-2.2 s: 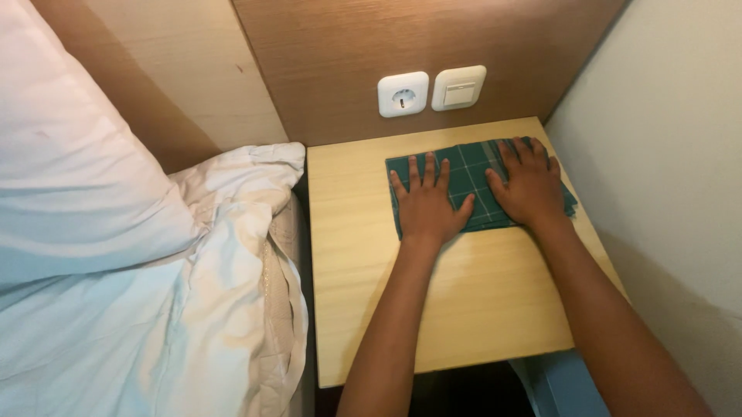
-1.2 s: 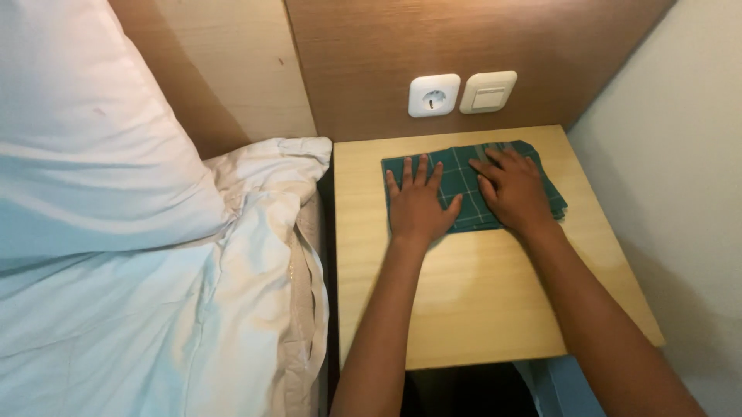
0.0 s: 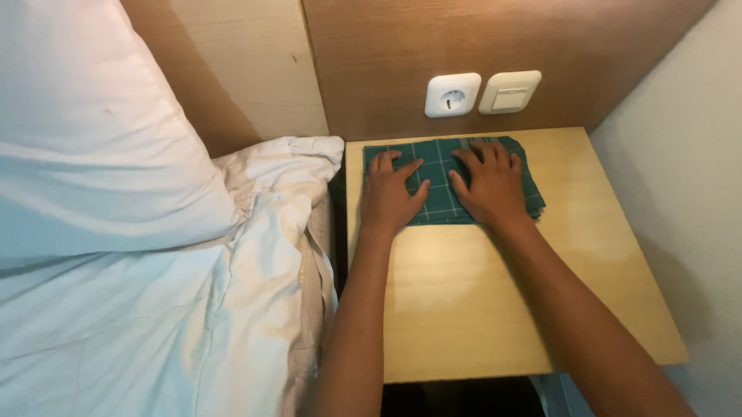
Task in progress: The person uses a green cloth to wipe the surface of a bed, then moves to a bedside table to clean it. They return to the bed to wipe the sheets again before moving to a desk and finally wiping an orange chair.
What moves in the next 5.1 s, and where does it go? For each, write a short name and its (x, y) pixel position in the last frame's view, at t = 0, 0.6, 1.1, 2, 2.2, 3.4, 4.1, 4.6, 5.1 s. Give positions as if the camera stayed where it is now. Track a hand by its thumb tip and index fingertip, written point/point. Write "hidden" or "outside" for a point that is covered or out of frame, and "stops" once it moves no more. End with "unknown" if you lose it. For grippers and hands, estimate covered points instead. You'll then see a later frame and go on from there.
green checked cloth: (448, 182) (449, 181) (453, 177) (431, 196) (425, 201) (408, 200) (402, 207) (376, 238) (370, 233)
left hand: (426, 183)/(419, 161) (425, 182)/(420, 161) (428, 176)/(424, 155) (405, 200)/(398, 177) (397, 204)/(392, 181) (388, 209)/(375, 184) (384, 217)/(370, 184) (357, 251)/(342, 218) (349, 245)/(335, 214)
right hand: (452, 176)/(458, 152) (455, 177)/(461, 152) (459, 173)/(466, 147) (435, 194)/(440, 166) (427, 200)/(433, 169) (404, 210)/(415, 170) (394, 216)/(411, 176) (368, 247)/(387, 205) (360, 241)/(379, 200)

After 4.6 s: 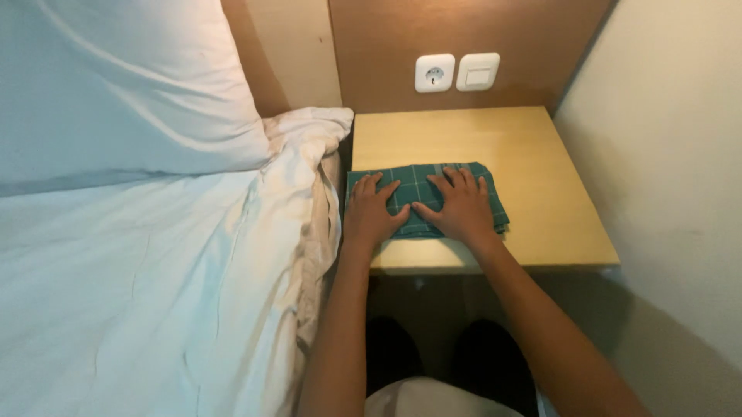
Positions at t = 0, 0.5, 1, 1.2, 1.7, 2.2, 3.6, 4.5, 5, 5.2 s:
green checked cloth: (423, 200) (418, 195) (429, 184) (444, 189) (453, 193) (459, 200) (492, 216) (486, 175) (482, 164) (485, 167)
left hand: (406, 208)/(396, 181) (401, 202)/(391, 176) (413, 192)/(401, 162) (430, 200)/(416, 166) (439, 200)/(427, 168) (446, 205)/(432, 174) (478, 221)/(463, 184) (472, 179)/(463, 148) (472, 168)/(464, 138) (473, 170)/(464, 140)
right hand: (416, 207)/(435, 176) (410, 200)/(429, 170) (421, 192)/(438, 157) (437, 206)/(454, 164) (444, 207)/(464, 164) (452, 213)/(468, 169) (487, 223)/(504, 179) (481, 183)/(498, 144) (481, 168)/(496, 133) (481, 171)/(499, 137)

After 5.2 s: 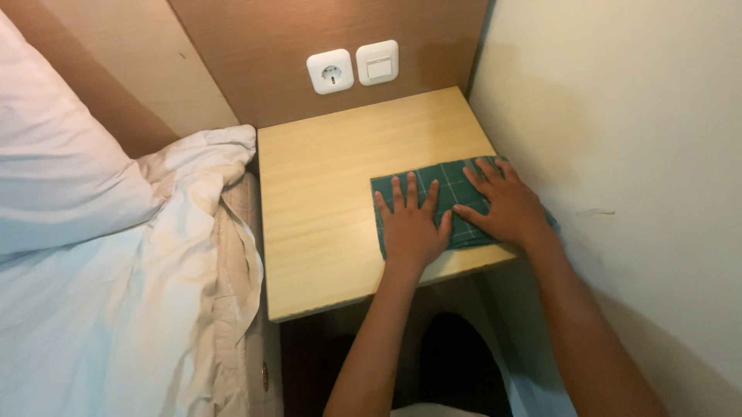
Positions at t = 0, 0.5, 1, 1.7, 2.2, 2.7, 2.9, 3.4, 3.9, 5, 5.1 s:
green checked cloth: (460, 206) (472, 233) (475, 271) (458, 274) (427, 300) (385, 313) (368, 312) (345, 312) (334, 283) (333, 238) (332, 235)
left hand: (449, 213)/(432, 180) (463, 243)/(445, 205) (467, 283)/(449, 242) (456, 310)/(434, 256) (421, 340)/(401, 282) (372, 355)/(358, 296) (354, 353)/(342, 296) (326, 317)/(311, 284) (311, 264)/(302, 240) (309, 225)/(300, 206) (309, 222)/(299, 203)
right hand: (457, 211)/(469, 169) (472, 238)/(484, 194) (479, 272)/(491, 231) (475, 298)/(469, 242) (442, 330)/(434, 270) (398, 347)/(392, 281) (384, 345)/(373, 280) (359, 349)/(345, 278) (339, 322)/(336, 246) (336, 273)/(336, 209) (337, 268)/(335, 206)

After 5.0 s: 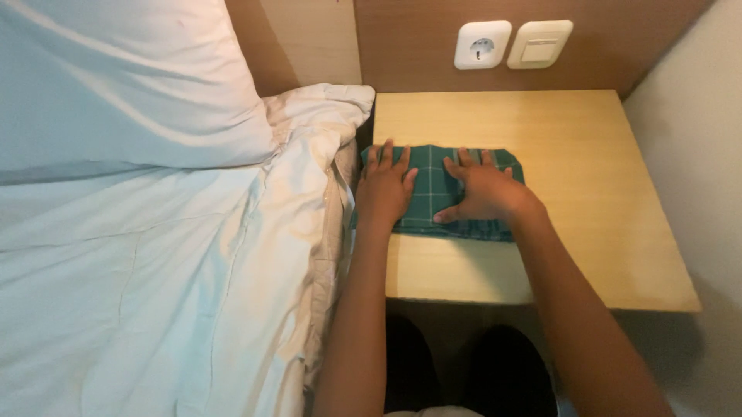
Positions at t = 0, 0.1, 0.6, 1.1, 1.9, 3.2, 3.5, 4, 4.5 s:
green checked cloth: (438, 191) (437, 187) (437, 193) (410, 232) (431, 229) hidden hidden hidden hidden
left hand: (415, 170)/(408, 148) (415, 168)/(407, 144) (414, 176)/(406, 150) (390, 221)/(376, 190) (413, 221)/(410, 193) unknown
right hand: (438, 228)/(448, 160) (439, 223)/(447, 156) (439, 229)/(448, 163) (415, 264)/(425, 198) (443, 234)/(438, 207) unknown

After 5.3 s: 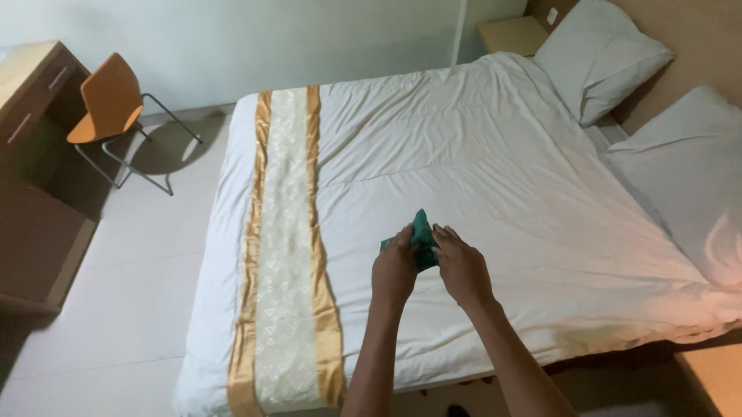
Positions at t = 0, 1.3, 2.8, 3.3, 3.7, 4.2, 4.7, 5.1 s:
green checked cloth: (423, 244) (260, 219) (220, 183) (206, 179) (195, 173) (180, 169) (177, 163) (167, 159)
left hand: (412, 244)/(409, 224) (259, 222)/(246, 208) (213, 185)/(207, 171) (198, 182)/(195, 170) (186, 176)/(186, 164) (171, 172)/(174, 158) (169, 168)/(173, 155) (158, 162)/(165, 151)
right hand: (438, 248)/(433, 230) (267, 219)/(264, 201) (226, 184)/(226, 171) (214, 180)/(212, 168) (201, 176)/(199, 162) (186, 171)/(187, 158) (184, 166)/(185, 154) (172, 162)/(174, 149)

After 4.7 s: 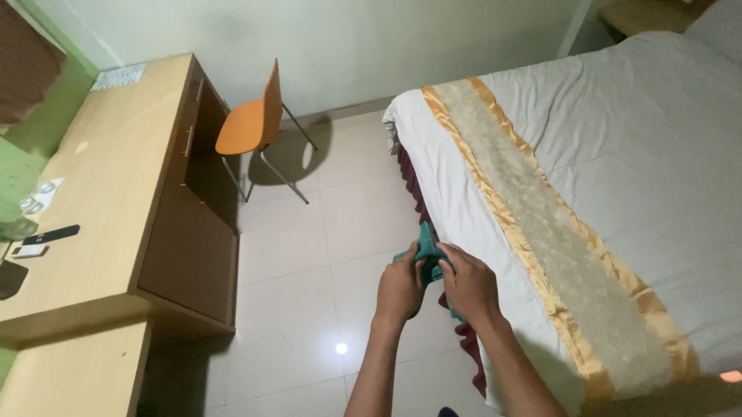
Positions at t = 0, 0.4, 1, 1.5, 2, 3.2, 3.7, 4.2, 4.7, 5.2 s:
green checked cloth: (428, 255) (411, 247) (380, 234) (385, 209) (379, 171) (357, 114) (351, 98) (362, 66) (369, 44) (380, 21)
left hand: (419, 261)/(415, 241) (402, 251)/(400, 233) (370, 236)/(375, 216) (374, 211)/(379, 192) (367, 176)/(368, 158) (348, 116)/(353, 104) (343, 100)/(350, 89) (352, 67)/(359, 55) (360, 42)/(365, 32) (374, 24)/(381, 18)
right hand: (443, 261)/(440, 243) (424, 253)/(422, 235) (385, 246)/(392, 227) (396, 221)/(402, 201) (394, 185)/(394, 166) (364, 120)/(372, 112) (357, 102)/(362, 92) (368, 72)/(376, 64) (378, 51)/(385, 43) (384, 26)/(386, 10)

